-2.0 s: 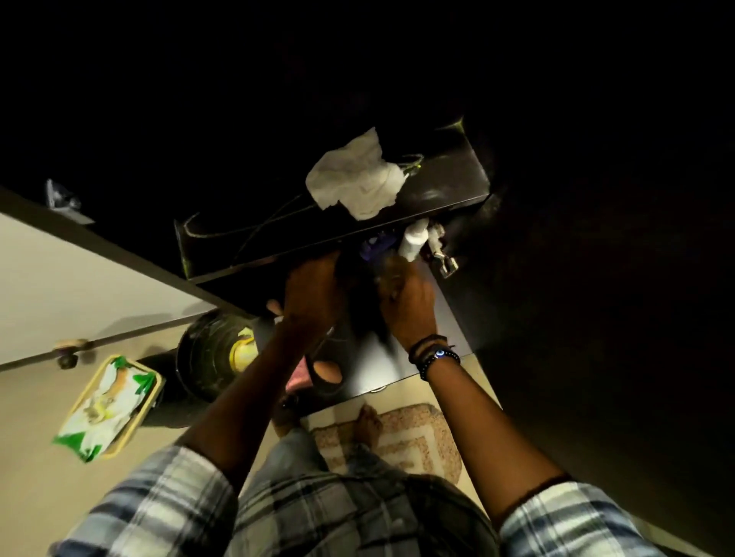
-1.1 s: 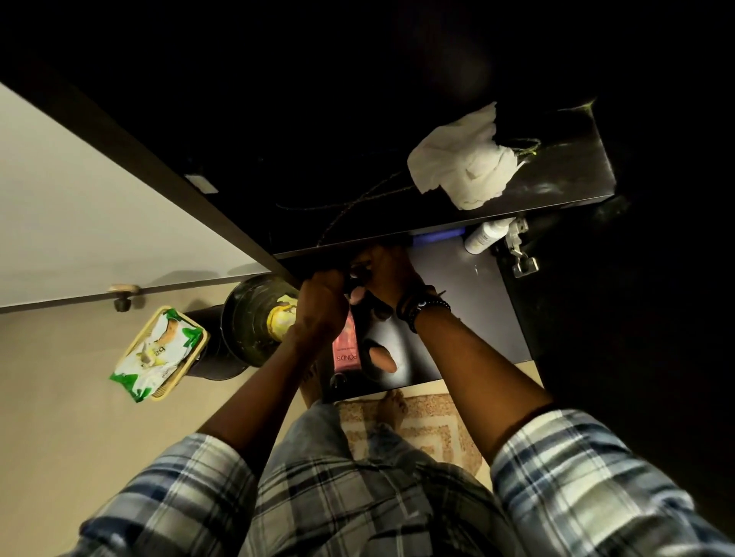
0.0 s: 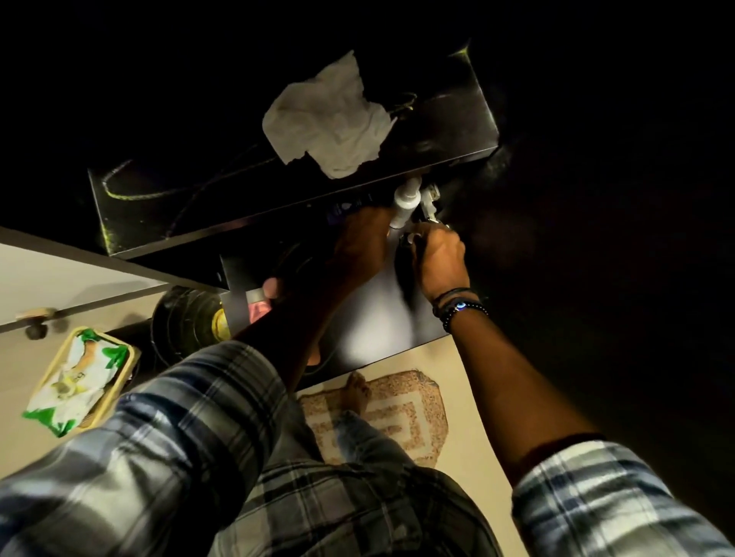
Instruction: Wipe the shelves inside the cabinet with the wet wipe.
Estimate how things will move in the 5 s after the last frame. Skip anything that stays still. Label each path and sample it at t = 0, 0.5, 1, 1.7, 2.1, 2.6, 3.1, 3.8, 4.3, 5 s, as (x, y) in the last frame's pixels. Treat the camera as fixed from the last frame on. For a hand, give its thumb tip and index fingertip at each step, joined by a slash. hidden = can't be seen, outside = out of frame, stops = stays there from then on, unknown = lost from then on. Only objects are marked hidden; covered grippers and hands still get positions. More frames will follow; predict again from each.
pink tube with white cap: (258, 308) (258, 308) (258, 308) (258, 308) (258, 308) (258, 308) (265, 332) (288, 329) (377, 301) (400, 316)
peach egg-shaped makeup sponge: (312, 356) (312, 356) (312, 356) (312, 356) (310, 354) (308, 353) (305, 351) (383, 317) (440, 290) (446, 294)
small dark jar with grey lid: hidden hidden (299, 305) (394, 266) (430, 257) stops
pink lip balm stick: (272, 288) (272, 288) (298, 277) (329, 263) (393, 246) (392, 250) stops
left hand: (381, 233)/(392, 225) (387, 234)/(391, 215) (289, 266)/(286, 237) (332, 264)/(333, 252) (389, 248)/(394, 243) (393, 247)/(397, 242) (265, 326)/(246, 302) (287, 316)/(268, 301) (377, 297)/(362, 298) (373, 321)/(363, 294)
right hand: (419, 239)/(412, 238) (426, 247)/(414, 233) (330, 303)/(312, 273) (385, 274)/(395, 255) (426, 264)/(432, 253) (433, 275)/(437, 240) (319, 378)/(311, 330) (377, 320)/(384, 312) (443, 297)/(450, 290) (441, 317)/(465, 294)

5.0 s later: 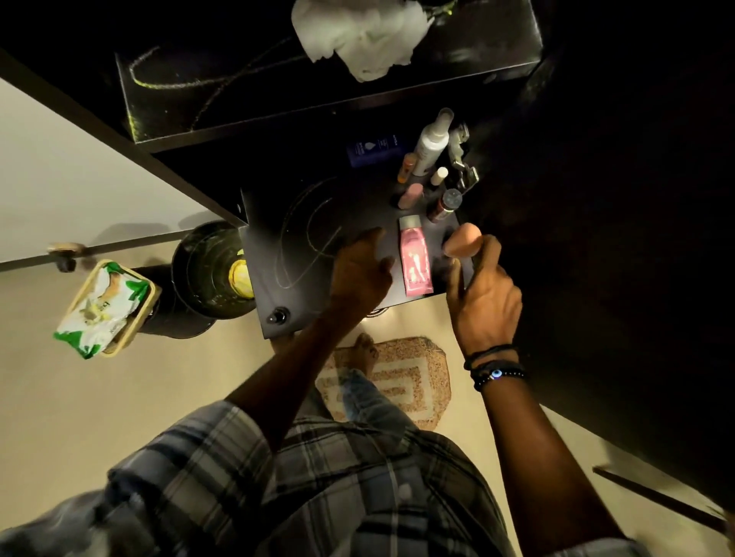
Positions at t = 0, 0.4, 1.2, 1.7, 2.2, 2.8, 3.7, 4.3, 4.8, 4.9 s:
white wet wipe: (362, 28) (362, 28) (362, 28) (362, 28) (354, 22) (339, 286) (297, 204) (317, 232) (284, 303) (335, 304)
small black bottle: (278, 316) (314, 300) (385, 271) (409, 254) stops
left hand: (388, 262)/(380, 237) (288, 313)/(284, 293) (359, 282)/(352, 273) (325, 302)/(315, 265) (245, 271)/(208, 230) (285, 83)/(275, 9) (288, 66)/(279, 2) (291, 69)/(283, 18) (292, 71)/(287, 26) (291, 70)/(288, 24)
right hand: (459, 260)/(485, 239) (331, 312)/(334, 279) (373, 274)/(377, 264) (394, 259)/(420, 239) (345, 54)/(392, 1) (319, 309)/(327, 309) (260, 249)/(280, 201) (278, 268)/(300, 228) (247, 341)/(268, 300) (288, 335)/(321, 300)

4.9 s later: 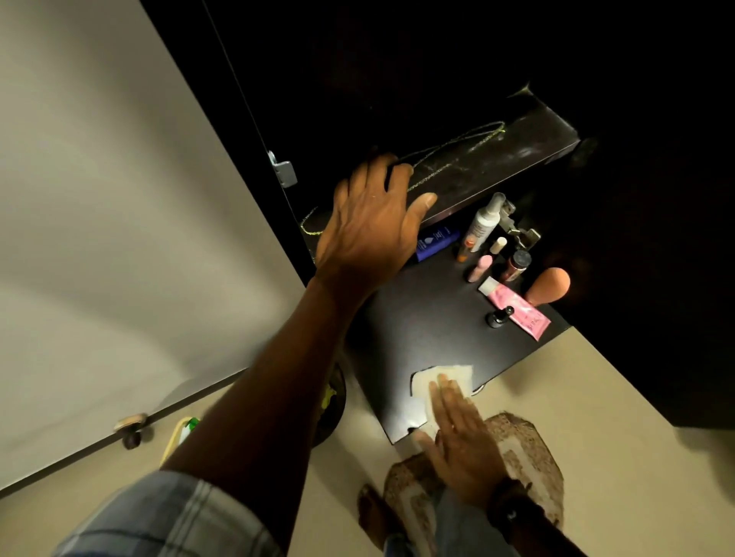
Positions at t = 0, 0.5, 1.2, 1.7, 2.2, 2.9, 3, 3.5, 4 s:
white wet wipe: (442, 388) (369, 290) (371, 295) (476, 354) (429, 393) (488, 320) (487, 293) (478, 147) (435, 146)
left hand: (424, 193)/(404, 167) (419, 188)/(404, 170) (417, 186)/(403, 170) (420, 187)/(407, 173) (431, 230)/(423, 201) (545, 337)/(549, 306) (551, 319)/(554, 273) (378, 261)/(386, 204) (338, 243)/(325, 183)
right hand: (419, 431)/(435, 386) (362, 305)/(363, 287) (375, 326)/(364, 304) (493, 376)/(485, 367) (454, 402)/(448, 403) (570, 323)/(545, 292) (551, 309)/(535, 263) (501, 175)/(494, 182) (458, 161)/(444, 150)

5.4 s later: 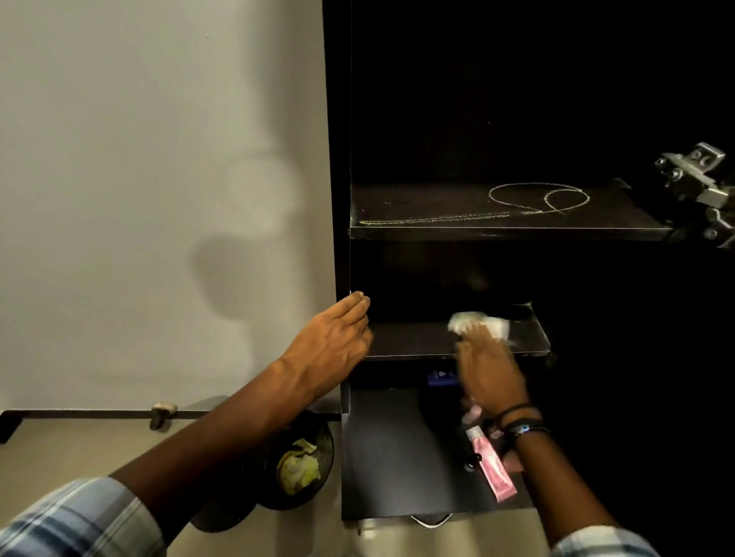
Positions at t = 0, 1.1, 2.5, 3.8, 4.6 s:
white wet wipe: (479, 326) (445, 341) (469, 313) (463, 172) hidden
left hand: (349, 341)/(360, 320) (350, 345)/(360, 328) (346, 346)/(358, 338) (382, 195)/(416, 164) (407, 180)/(441, 140)
right hand: (469, 352)/(469, 341) (399, 362)/(428, 341) (448, 328)/(449, 318) (429, 206)/(423, 202) (386, 222)/(377, 218)

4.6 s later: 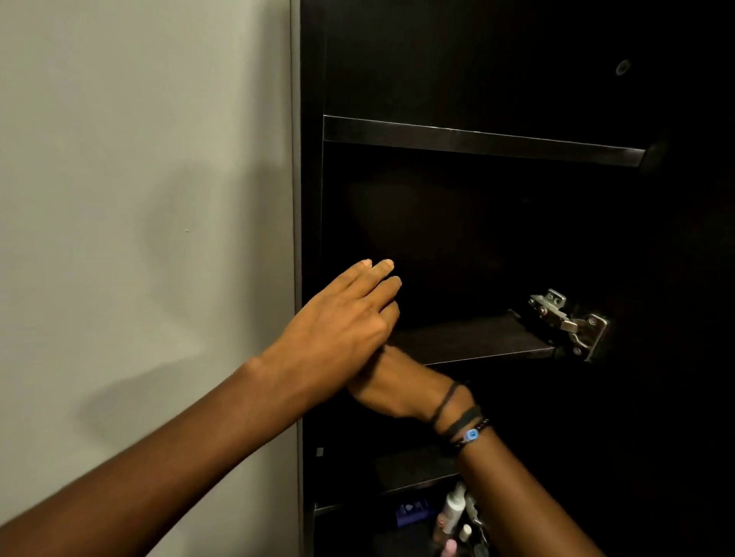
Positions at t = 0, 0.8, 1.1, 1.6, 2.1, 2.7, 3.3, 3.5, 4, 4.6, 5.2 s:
white wet wipe: hidden (364, 349) (468, 341) (480, 328) (491, 317) (673, 63) (554, 99) (525, 108) (379, 87) (456, 133) (591, 122)
left hand: (361, 338)/(382, 308) (364, 306)/(389, 284) (365, 313)/(383, 300) (375, 334)/(391, 307) (383, 325)/(406, 303) (442, 119)/(475, 98) (366, 95)/(392, 47) (371, 73)/(401, 38) (368, 70)/(380, 42) (376, 39)/(400, 26) (435, 60)/(458, 29)
right hand: (346, 369)/(337, 365) (326, 385)/(328, 386) (483, 379)/(444, 343) (342, 388)/(335, 387) (509, 347)/(486, 334) (703, 83)/(699, 23) (377, 93)/(397, 141) (539, 101)/(531, 138) (380, 91)/(387, 129) (466, 129)/(434, 115) (595, 124)/(587, 151)

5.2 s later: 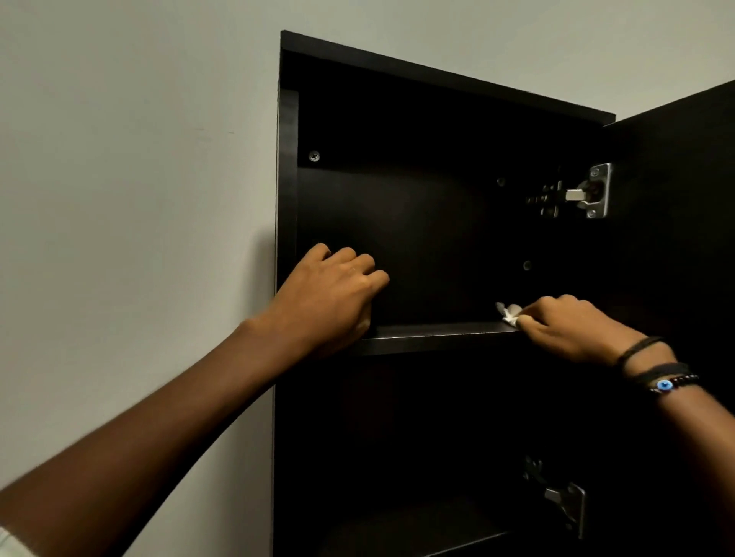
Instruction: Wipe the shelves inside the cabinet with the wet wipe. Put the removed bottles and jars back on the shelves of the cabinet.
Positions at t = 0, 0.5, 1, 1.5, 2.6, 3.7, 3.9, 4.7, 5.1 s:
white wet wipe: (510, 314) (472, 309) (411, 311) (472, 317) outside outside outside hidden hidden
left hand: (377, 294)/(392, 269) (389, 306)/(405, 294) (378, 284)/(393, 265) (351, 285)/(371, 269) outside outside outside outside outside
right hand: (511, 317)/(514, 333) (486, 315)/(470, 318) (426, 318)/(405, 321) (492, 326)/(470, 324) outside outside outside outside outside

